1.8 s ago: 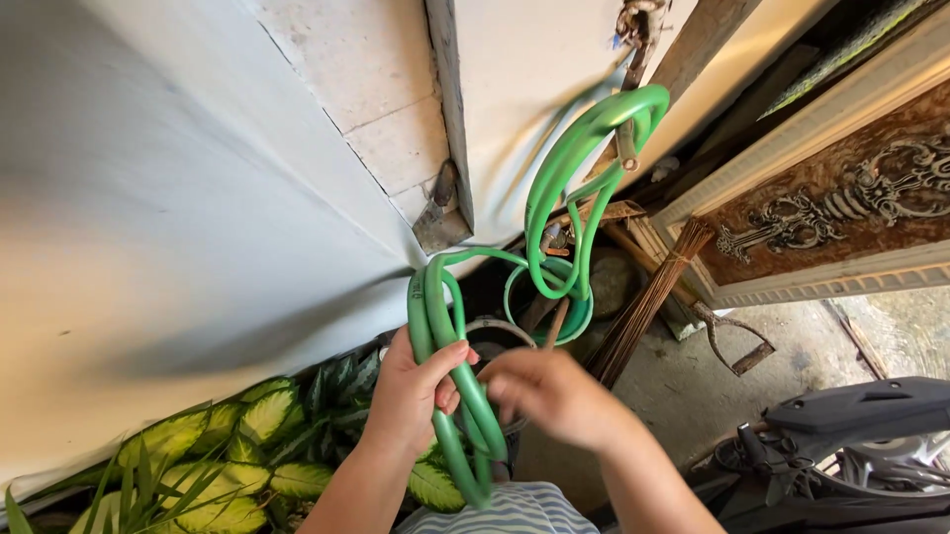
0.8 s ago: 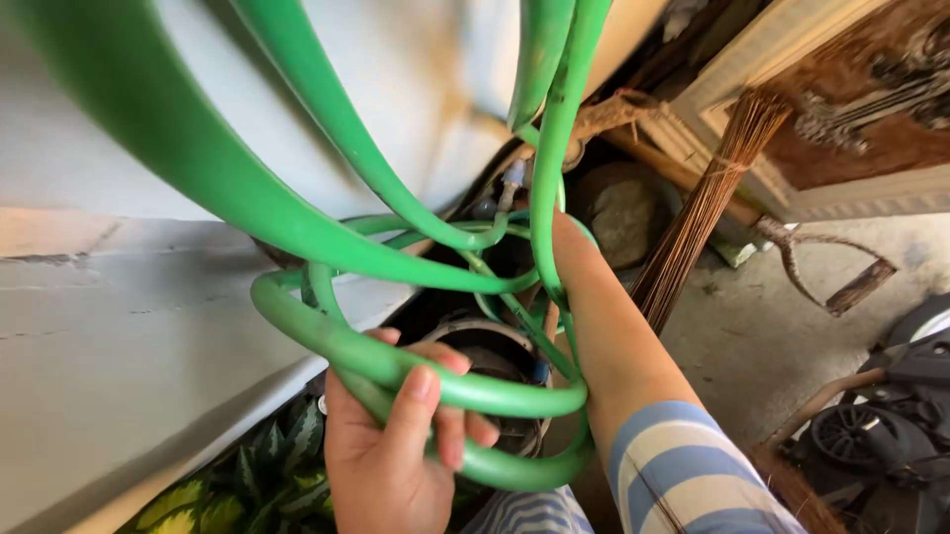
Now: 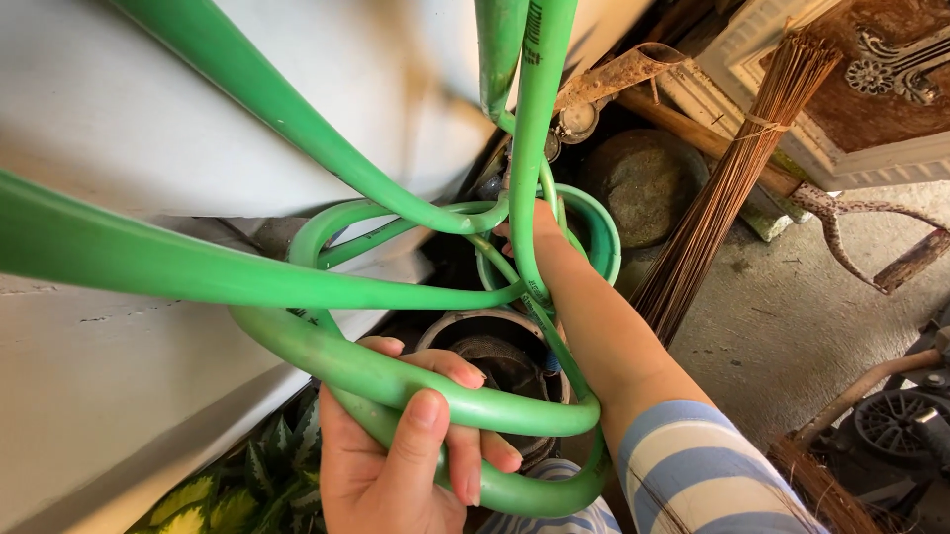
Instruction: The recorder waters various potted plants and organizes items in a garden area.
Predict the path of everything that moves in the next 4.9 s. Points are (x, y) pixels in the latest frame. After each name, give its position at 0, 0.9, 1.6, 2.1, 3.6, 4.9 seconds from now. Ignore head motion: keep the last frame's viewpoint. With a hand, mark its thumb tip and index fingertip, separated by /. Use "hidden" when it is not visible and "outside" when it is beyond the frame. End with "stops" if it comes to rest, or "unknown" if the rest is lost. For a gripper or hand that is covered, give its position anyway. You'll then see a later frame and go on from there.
green garden hose: (423, 378) (418, 432) (410, 405) (420, 407) (437, 428) (454, 469)
left hand: (434, 409)/(389, 344) (417, 449)/(378, 385) (413, 428)/(373, 357) (412, 429)/(372, 357) (427, 452)/(386, 377) (424, 481)/(401, 400)
right hand: (511, 226)/(515, 227) (633, 241)/(639, 237) (534, 195)/(545, 195) (543, 190)/(555, 192) (542, 206)/(556, 205) (591, 243)/(613, 225)

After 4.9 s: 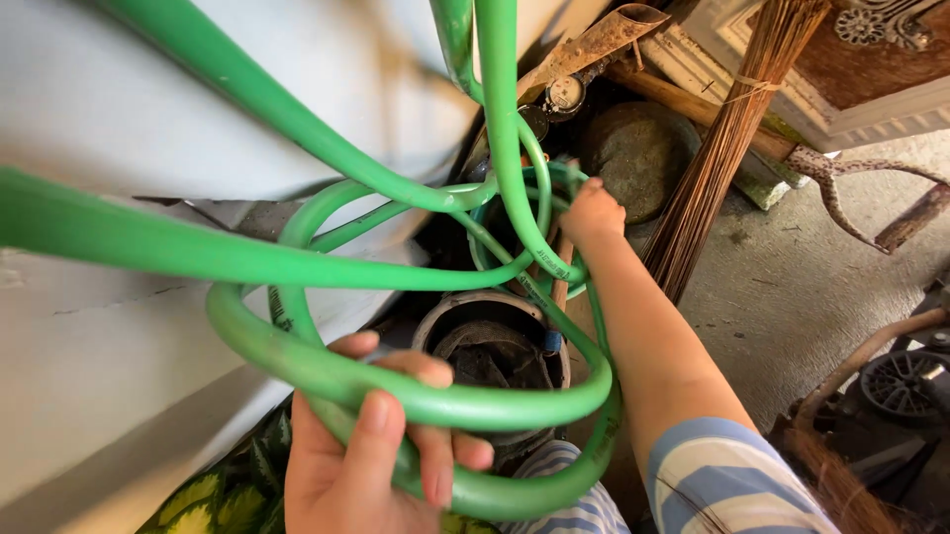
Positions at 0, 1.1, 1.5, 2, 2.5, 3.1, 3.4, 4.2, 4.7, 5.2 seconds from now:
green garden hose: (416, 398) (465, 385) (413, 422) (432, 358) (473, 284) (469, 279) (458, 278) (443, 274) stops
left hand: (385, 408)/(363, 337) outside/(444, 495) outside/(347, 519) outside/(393, 466) (458, 385)/(463, 334) (447, 386)/(447, 337) (439, 394)/(439, 350) (420, 398)/(421, 352) stops
right hand: (576, 212)/(596, 193) (471, 404)/(475, 382) (527, 451)/(530, 426) (495, 400)/(500, 365) (542, 165)/(535, 137) (527, 176)/(533, 173) (527, 181)/(536, 183) (514, 194)/(522, 193) (508, 197)/(516, 194) (501, 202)/(509, 196)

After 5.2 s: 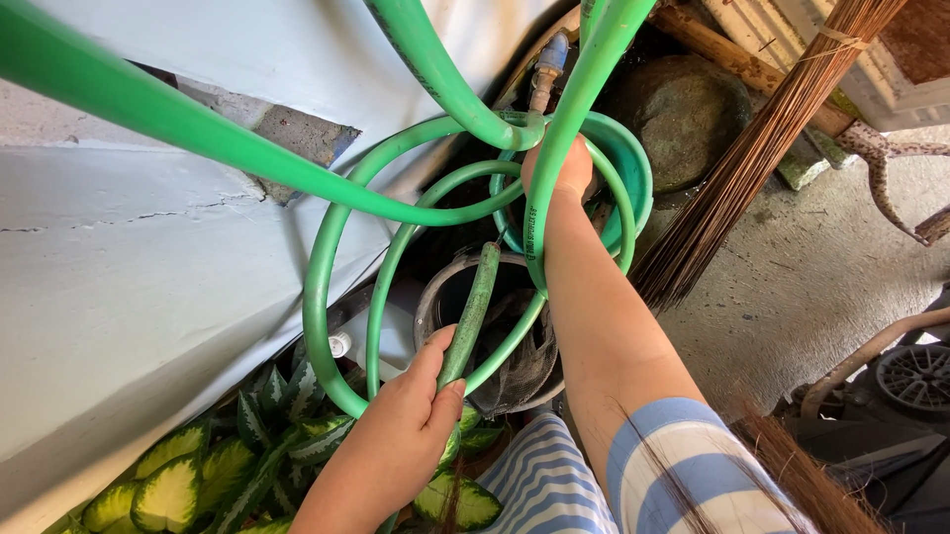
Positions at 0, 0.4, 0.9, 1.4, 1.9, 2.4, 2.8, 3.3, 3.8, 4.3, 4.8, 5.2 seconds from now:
green garden hose: (482, 237) (479, 247) (477, 249) (473, 252) (461, 263) (440, 372) outside hidden hidden hidden hidden hidden
left hand: (456, 391)/(453, 337) (450, 391)/(448, 337) (445, 391)/(443, 333) (445, 400)/(439, 342) (435, 414)/(430, 351) outside outside outside (128, 511)/(126, 491) outside outside outside
right hand: (534, 161)/(542, 156) (523, 166)/(532, 158) (520, 170)/(529, 159) (517, 168)/(526, 155) (521, 162)/(530, 144) (393, 506)/(460, 378) outside unknown

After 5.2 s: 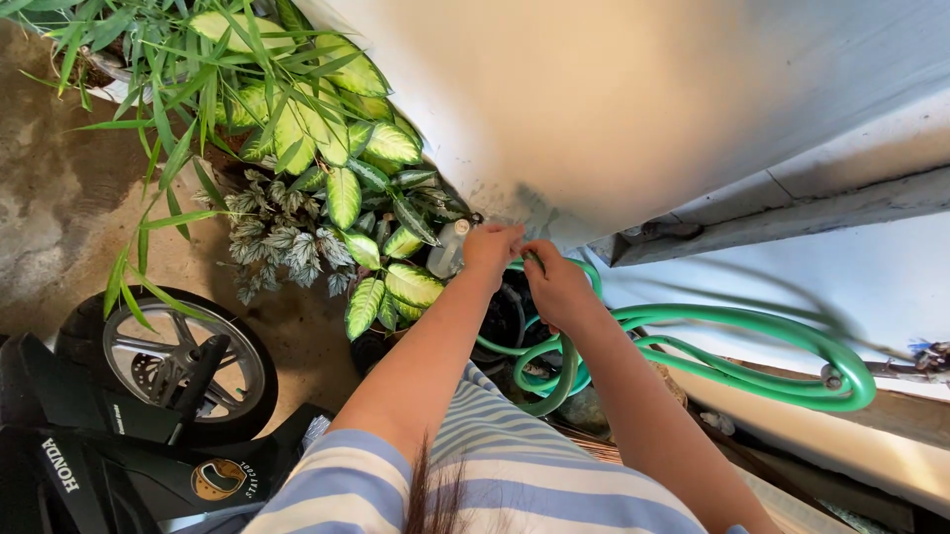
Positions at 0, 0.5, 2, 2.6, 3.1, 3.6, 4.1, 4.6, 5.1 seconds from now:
green garden hose: (594, 349) (575, 351) (540, 361) (541, 371) (548, 376) (557, 375) (570, 358) (549, 347) (508, 320)
left hand: (519, 225)/(518, 235) (498, 234)/(505, 259) (412, 283)/(425, 300) (375, 302)/(351, 292) (371, 314)/(352, 312) (400, 311)/(382, 309) (418, 321)/(401, 320) (367, 354)/(355, 359) (366, 318)/(357, 321)
right hand: (530, 263)/(524, 253) (526, 239)/(548, 265) (484, 292)/(500, 314) (482, 320)/(497, 341) (499, 314)/(514, 340) (514, 324)/(529, 349) (508, 345)/(529, 369) (471, 356)/(492, 373) (421, 298)/(436, 312)

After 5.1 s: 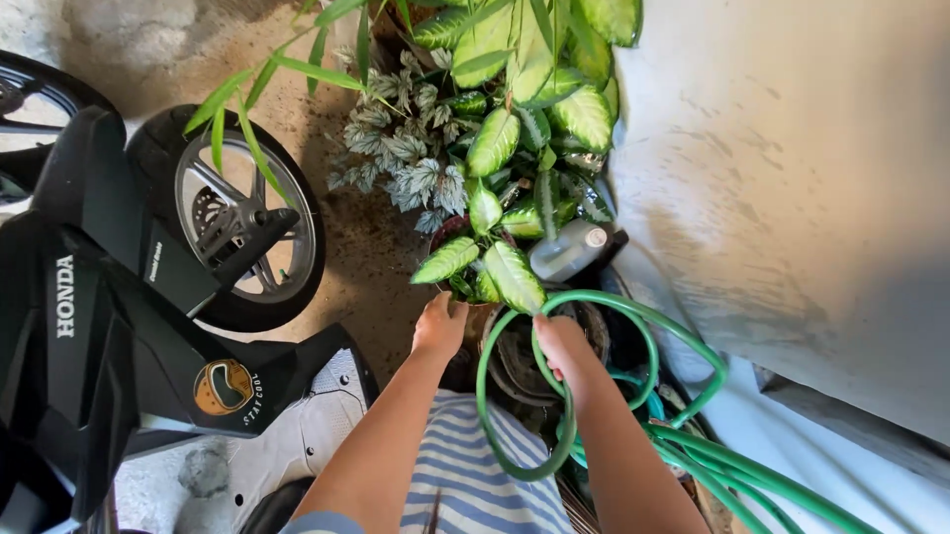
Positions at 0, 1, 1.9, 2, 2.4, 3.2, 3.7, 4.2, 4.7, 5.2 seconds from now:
green garden hose: (638, 415) (633, 389) (601, 396) (604, 402) (626, 425) (680, 490) outside outside outside outside
left hand: (464, 306)/(449, 297) (483, 287)/(468, 281) (502, 270)/(487, 261) (512, 266)/(495, 256) (537, 255)/(521, 228) (562, 269)/(538, 237) (580, 263)/(550, 228) (600, 258)/(568, 212) (562, 257)/(537, 208) (573, 264)/(550, 214)
right hand: (542, 320)/(547, 343) (554, 322)/(561, 351) (585, 261)/(590, 295) (578, 257)/(583, 288) (628, 255)/(625, 285) (707, 273)/(685, 325) (718, 322)/(716, 371) (706, 365)/(710, 407) (698, 369)/(709, 414) (677, 409)/(679, 451)

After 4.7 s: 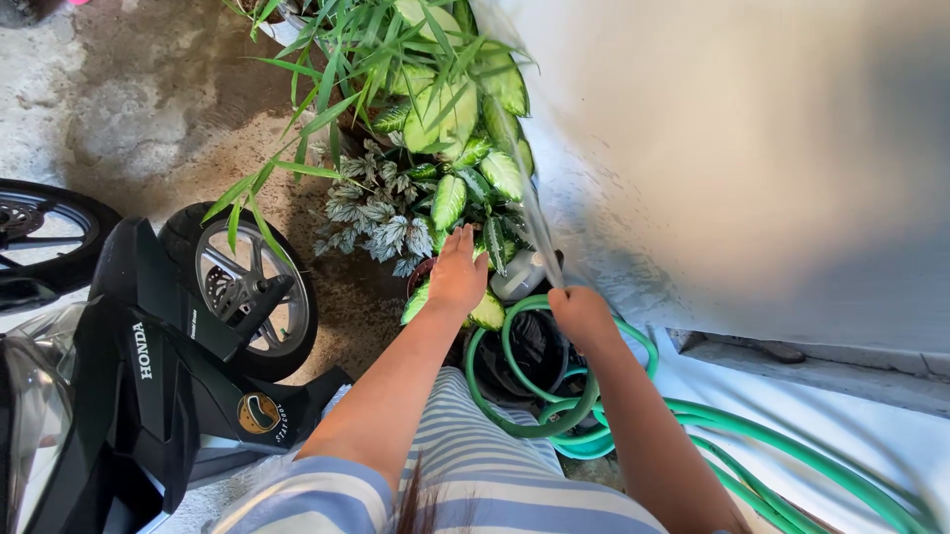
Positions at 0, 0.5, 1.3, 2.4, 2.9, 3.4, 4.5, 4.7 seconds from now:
green garden hose: (591, 403) (593, 414) (607, 418) (605, 414) (600, 408) stops
left hand: (485, 255)/(466, 229) (492, 259)/(475, 231) (500, 270)/(485, 237) (452, 285)/(432, 256) (448, 285)/(428, 257) unknown
right hand: (555, 295)/(564, 318) (554, 324)/(561, 349) (573, 328)/(582, 354) (527, 335)/(535, 360) (510, 334)/(521, 355) (528, 329)/(536, 352) (538, 332)/(549, 356) (538, 326)/(545, 350)

